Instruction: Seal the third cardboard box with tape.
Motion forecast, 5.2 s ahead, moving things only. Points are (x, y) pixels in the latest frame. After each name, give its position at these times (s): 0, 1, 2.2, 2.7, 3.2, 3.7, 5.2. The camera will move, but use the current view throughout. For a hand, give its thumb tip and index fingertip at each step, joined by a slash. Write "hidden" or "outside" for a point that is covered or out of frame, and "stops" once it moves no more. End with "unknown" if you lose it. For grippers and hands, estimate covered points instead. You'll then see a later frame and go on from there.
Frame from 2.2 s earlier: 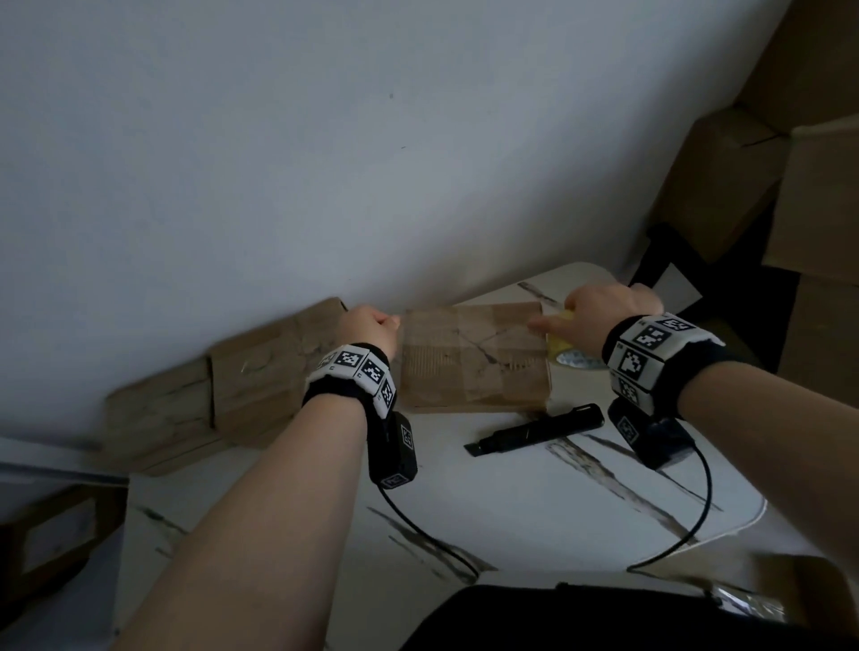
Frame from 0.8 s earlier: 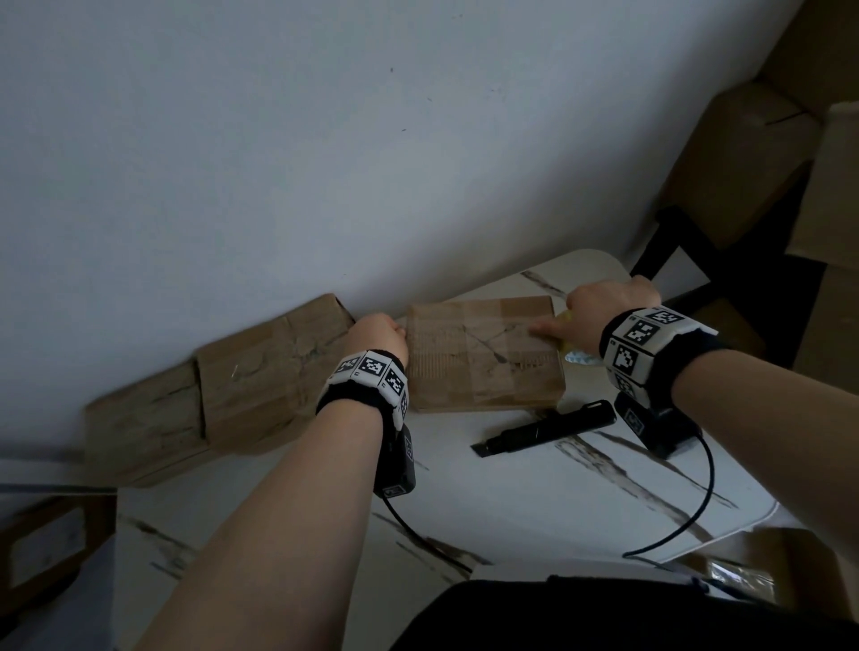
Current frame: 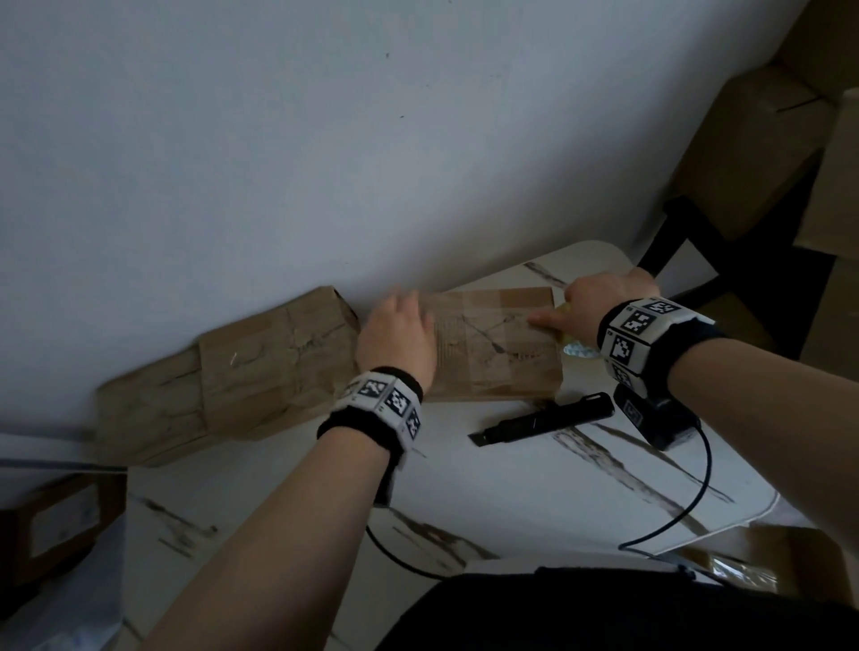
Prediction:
small brown cardboard box: (481, 345) (483, 340) (475, 331) (437, 367) (413, 362) (399, 367) (472, 350)
yellow tape roll: (577, 336) (591, 332) (517, 253) (454, 285) (541, 316) (512, 332) (511, 284)
left hand: (429, 309)/(411, 288) (585, 379)/(529, 297) (497, 333)/(442, 257) (463, 380)/(402, 256) (424, 398)/(367, 272) (405, 409)/(357, 288) (502, 366)/(426, 273)
right hand: (525, 310)/(579, 321) (559, 282)/(571, 306) (488, 198)/(507, 213) (408, 242)/(445, 249) (465, 286)/(527, 300) (443, 313)/(494, 317) (499, 222)/(513, 238)

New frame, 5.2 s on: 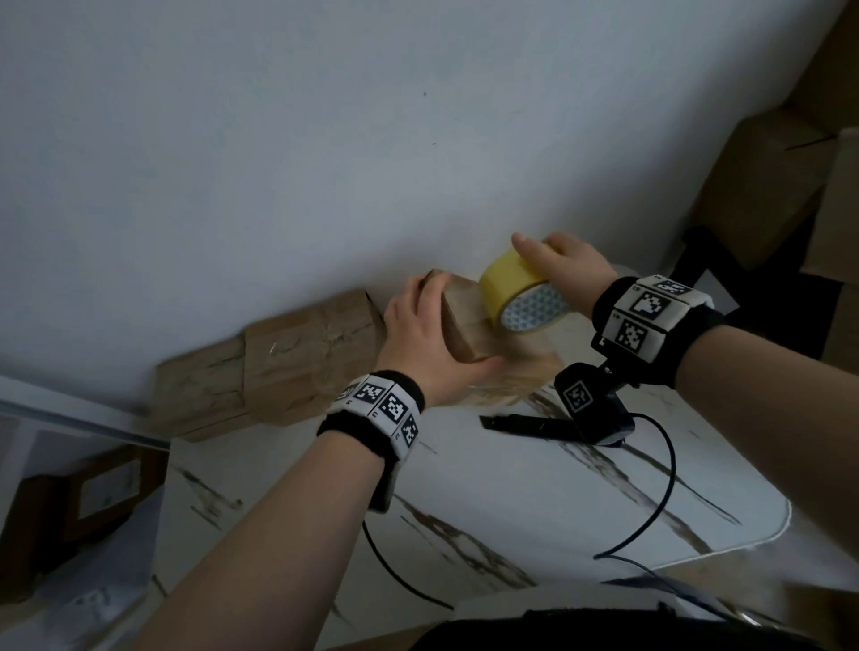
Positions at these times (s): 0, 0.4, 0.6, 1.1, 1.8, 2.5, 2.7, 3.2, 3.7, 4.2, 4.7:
small brown cardboard box: (483, 346) (491, 346) (483, 356) (505, 369) (516, 346) (520, 345) (531, 338) (510, 336) (524, 320) (500, 345) (474, 350)
yellow tape roll: (523, 291) (511, 293) (483, 306) (488, 329) (624, 307) (617, 326) (615, 324) (618, 326) (598, 279) (500, 268) (491, 285)
left hand: (508, 360)/(447, 277) (480, 374)/(440, 283) (469, 389)/(419, 296) (488, 400)/(440, 310) (494, 404)/(446, 311) (499, 401)/(446, 310) (559, 395)/(511, 291) (591, 383)/(561, 283) (572, 354)/(538, 261) (522, 362)/(454, 271) (482, 371)/(433, 283)
right hand: (513, 235)/(529, 252) (493, 264)/(517, 267) (462, 290)/(498, 288) (468, 309)/(506, 315) (566, 306)/(624, 296) (565, 319)/(613, 318) (564, 321)/(614, 319) (564, 317)/(614, 319) (585, 234)/(617, 260) (476, 227)/(501, 231) (445, 262)/(474, 256)

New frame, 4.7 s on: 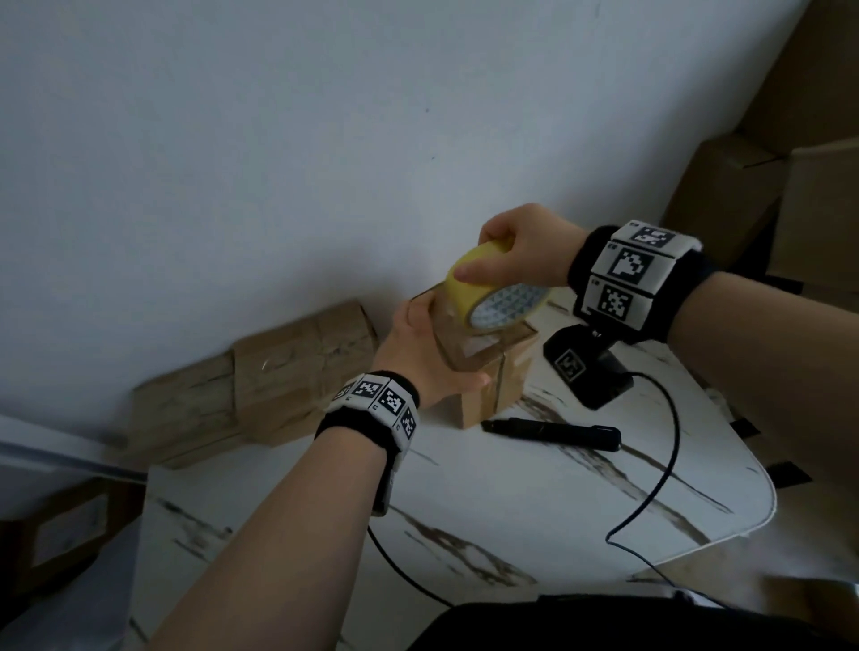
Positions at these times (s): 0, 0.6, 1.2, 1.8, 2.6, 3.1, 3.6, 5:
small brown cardboard box: (476, 356) (472, 342) (467, 347) (490, 348) (468, 363) (464, 366) (473, 371) (494, 377)
yellow tape roll: (497, 289) (553, 293) (530, 308) (525, 290) (530, 322) (529, 324) (556, 347) (609, 356)
left hand: (486, 375)/(432, 291) (482, 380)/(428, 292) (512, 378)/(456, 271) (512, 368)/(457, 285) (469, 401)/(420, 307) (474, 396)/(430, 311) (462, 420)/(429, 326) (460, 438)/(431, 350)
right hand: (453, 267)/(479, 262) (504, 296)/(537, 286) (483, 305)/(514, 296) (494, 264)/(514, 266) (483, 304)/(529, 303) (472, 297)/(511, 302) (501, 328)/(541, 329) (562, 350)/(593, 349)

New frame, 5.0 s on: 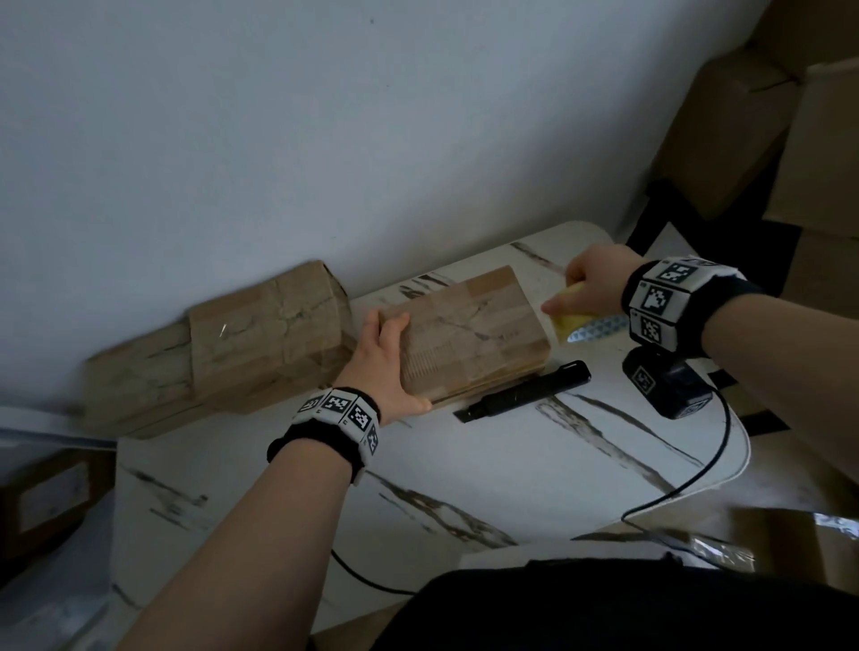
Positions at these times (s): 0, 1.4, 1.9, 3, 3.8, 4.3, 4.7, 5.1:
small brown cardboard box: (467, 338) (454, 336) (463, 328) (463, 316) (458, 316) (441, 329) (446, 322) (435, 328)
yellow tape roll: (588, 314) (577, 327) (575, 330) (561, 278) (536, 298) (534, 334) (557, 324) (602, 336)
left hand: (432, 403)/(400, 311) (547, 378)/(529, 305) (518, 380)/(508, 268) (476, 360)/(454, 255) (470, 365)/(443, 260) (479, 323)/(459, 277) (485, 315)/(468, 271) (538, 336)/(515, 304)
right hand: (539, 308)/(572, 306) (530, 310)/(569, 317) (528, 312)/(573, 317) (515, 267)/(552, 260) (497, 292)/(538, 257) (504, 314)/(548, 302) (528, 302)/(566, 303) (576, 314)/(614, 319)

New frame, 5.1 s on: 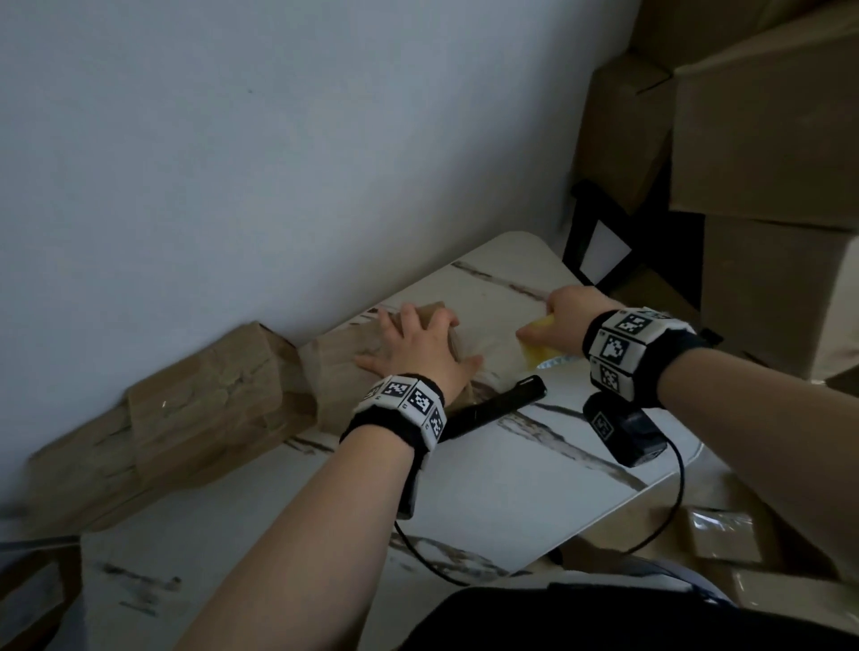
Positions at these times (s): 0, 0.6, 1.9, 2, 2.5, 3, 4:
small brown cardboard box: (383, 365) (386, 371) (351, 372) (346, 373) (351, 374) (373, 366) (366, 385)
yellow tape roll: (544, 345) (541, 346) (403, 319) (399, 322) (420, 328) (428, 305) (433, 334)
left hand: (484, 356)/(458, 327) (491, 405)/(454, 321) (390, 405)/(311, 310) (408, 394)/(325, 290) (397, 381)/(344, 295) (405, 372)/(360, 297) (381, 420)/(321, 341)
right hand: (515, 329)/(553, 327) (515, 335)/(552, 328) (360, 329)/(407, 283) (359, 330)/(402, 285) (377, 312)/(422, 300) (381, 299)/(422, 277) (375, 332)/(443, 313)

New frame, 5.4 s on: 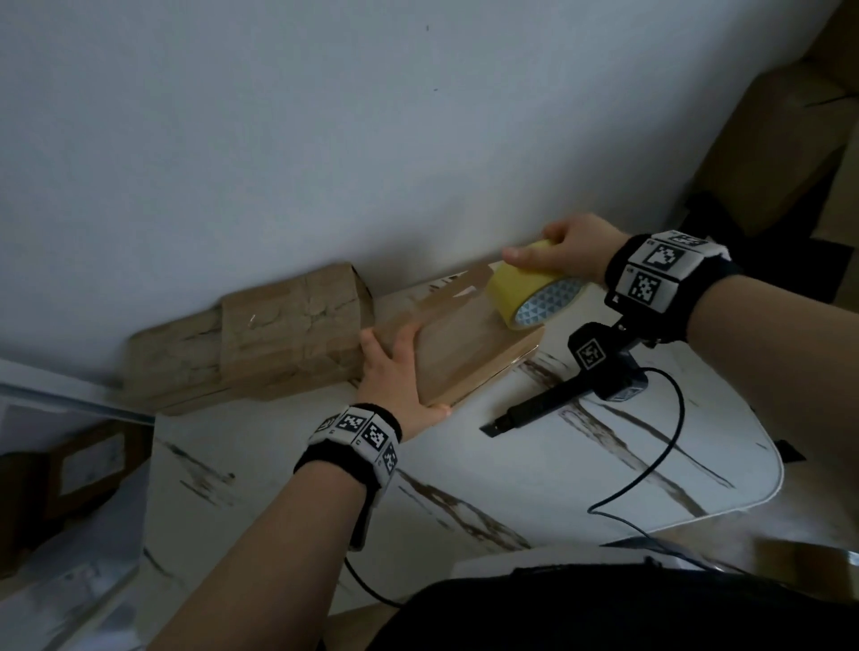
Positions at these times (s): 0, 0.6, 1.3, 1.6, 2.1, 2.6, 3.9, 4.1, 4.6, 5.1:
small brown cardboard box: (456, 340) (469, 329) (470, 323) (456, 334) (486, 312) (484, 307) (436, 327) (445, 327) (472, 327) (454, 343)
yellow tape roll: (534, 289) (539, 268) (547, 285) (545, 315) (565, 271) (549, 242) (489, 276) (510, 272) (491, 248) (483, 280)
left hand: (451, 408)/(416, 322) (462, 405)/(422, 322) (504, 386)/(451, 310) (519, 380)/(481, 279) (526, 356)/(517, 252) (502, 349)/(466, 256) (478, 361)/(429, 248) (479, 351)/(444, 252) (494, 361)/(431, 244) (453, 376)/(404, 279)
right hand: (501, 253)/(530, 257) (503, 274)/(540, 249) (503, 279)/(546, 266) (500, 301)/(543, 298) (538, 215)/(570, 241) (509, 227)/(552, 219) (447, 280)/(485, 248) (470, 226)/(509, 229) (461, 215)/(481, 205) (436, 266)/(479, 255)

